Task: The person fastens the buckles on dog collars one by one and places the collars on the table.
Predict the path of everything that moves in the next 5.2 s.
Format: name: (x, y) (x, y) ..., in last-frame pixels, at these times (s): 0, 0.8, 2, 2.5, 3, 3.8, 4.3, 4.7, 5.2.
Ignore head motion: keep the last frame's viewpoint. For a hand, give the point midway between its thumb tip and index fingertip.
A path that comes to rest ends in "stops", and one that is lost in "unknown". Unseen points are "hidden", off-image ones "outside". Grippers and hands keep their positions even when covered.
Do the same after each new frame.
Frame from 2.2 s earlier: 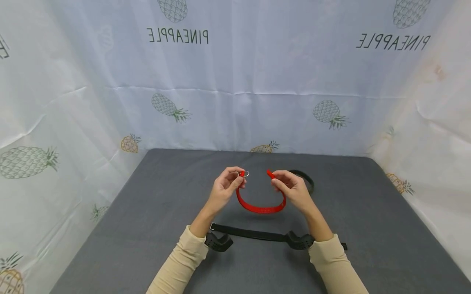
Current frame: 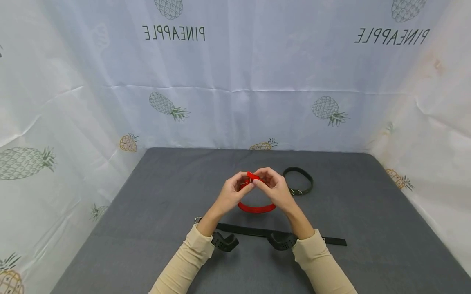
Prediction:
red dog collar: (256, 209) (255, 206) (253, 205) (254, 204) (252, 203) (252, 202) (253, 202) (254, 199) (254, 197)
left hand: (256, 183) (251, 179) (252, 182) (248, 178) (248, 178) (249, 178) (248, 175) (244, 171) (233, 163)

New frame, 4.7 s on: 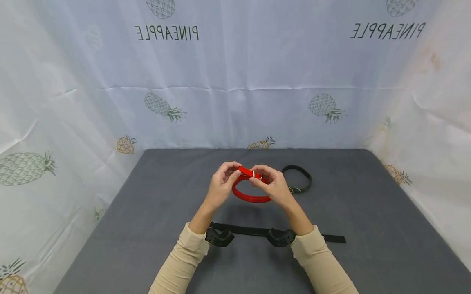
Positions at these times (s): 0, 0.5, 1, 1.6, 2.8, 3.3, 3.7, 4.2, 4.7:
left hand: (240, 171) (229, 163) (232, 167) (245, 177) (245, 179) (244, 180) (245, 181) (250, 182) (249, 180)

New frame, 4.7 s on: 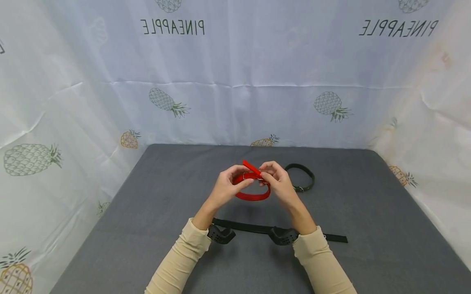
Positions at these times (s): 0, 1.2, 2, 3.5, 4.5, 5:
red dog collar: (252, 196) (249, 192) (247, 191) (245, 196) (247, 188) (251, 174)
left hand: (253, 178) (252, 180) (249, 179) (242, 177) (231, 174) (217, 176)

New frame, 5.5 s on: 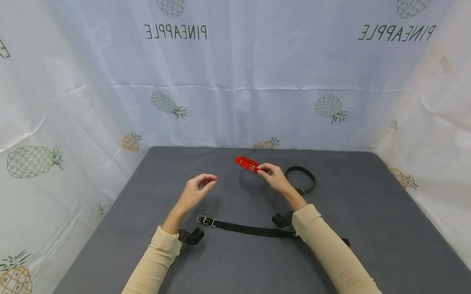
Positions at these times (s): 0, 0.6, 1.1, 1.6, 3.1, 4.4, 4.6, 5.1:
red dog collar: (249, 165) (250, 171) (249, 173) stops
black dog collar: (267, 232) (267, 232) (267, 232) (267, 232) (267, 232) (268, 225) (268, 222) (269, 208)
left hand: (216, 183) (215, 184) (217, 185) (218, 185) (213, 210) (209, 223) (210, 220) (210, 208)
right hand: (257, 172) (253, 177) (250, 182) (249, 185) (315, 224) (326, 233) (326, 229) (328, 215)

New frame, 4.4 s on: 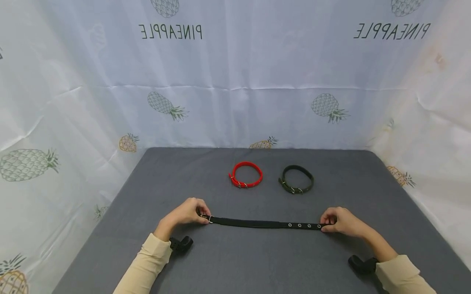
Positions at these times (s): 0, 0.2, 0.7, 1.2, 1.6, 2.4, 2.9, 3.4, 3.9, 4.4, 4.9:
black dog collar: (265, 225) (265, 221) (266, 208) (266, 195) (265, 188) (267, 198) (266, 202) (262, 208) stops
left hand: (207, 223) (207, 220) (207, 208) (207, 201) (210, 190) (222, 178) (228, 176) (235, 171) (241, 174) (245, 179) (247, 186)
right hand: (323, 232) (324, 228) (325, 214) (332, 202) (329, 190) (310, 177) (295, 174) (275, 174) (263, 175) (258, 179) (256, 185)

